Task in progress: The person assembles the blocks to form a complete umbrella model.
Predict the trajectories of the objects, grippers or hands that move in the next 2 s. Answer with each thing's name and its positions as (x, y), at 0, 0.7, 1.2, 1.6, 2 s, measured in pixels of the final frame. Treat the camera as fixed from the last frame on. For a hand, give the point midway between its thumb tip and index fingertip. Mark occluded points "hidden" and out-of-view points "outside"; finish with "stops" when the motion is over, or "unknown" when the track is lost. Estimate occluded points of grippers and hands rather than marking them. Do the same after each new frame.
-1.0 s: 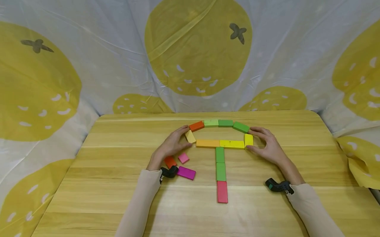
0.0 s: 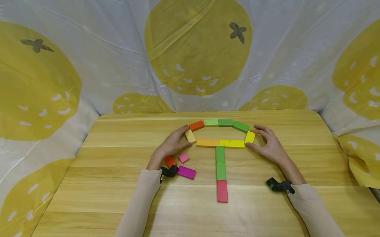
right hand: (246, 137) (243, 134) (243, 133) (237, 129) (230, 126)

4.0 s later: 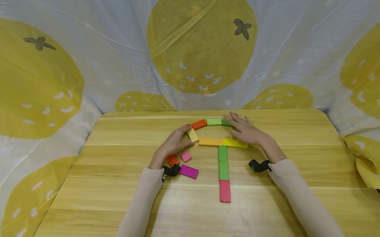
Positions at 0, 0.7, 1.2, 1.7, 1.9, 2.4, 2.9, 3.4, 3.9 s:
right hand: (224, 123) (248, 133) unknown

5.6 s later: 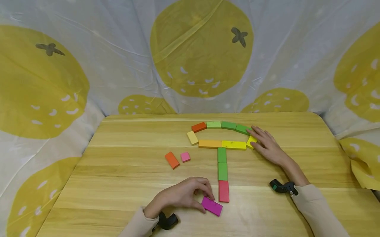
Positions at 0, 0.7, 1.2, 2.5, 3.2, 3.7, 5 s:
orange rectangular block: (172, 160) (172, 160) (172, 160) (174, 170) (188, 179) (193, 189) (196, 190)
left hand: (206, 210) (207, 206) (205, 202) (170, 171) (183, 180) (189, 189) (182, 160)

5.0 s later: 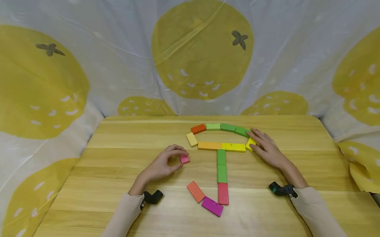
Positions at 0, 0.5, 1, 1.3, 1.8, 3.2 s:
small pink square block: (185, 159) (183, 164) (183, 169) (184, 174) (186, 178) (187, 180)
left hand: (182, 162) (180, 166) (180, 171) (181, 177) (182, 180) (186, 184)

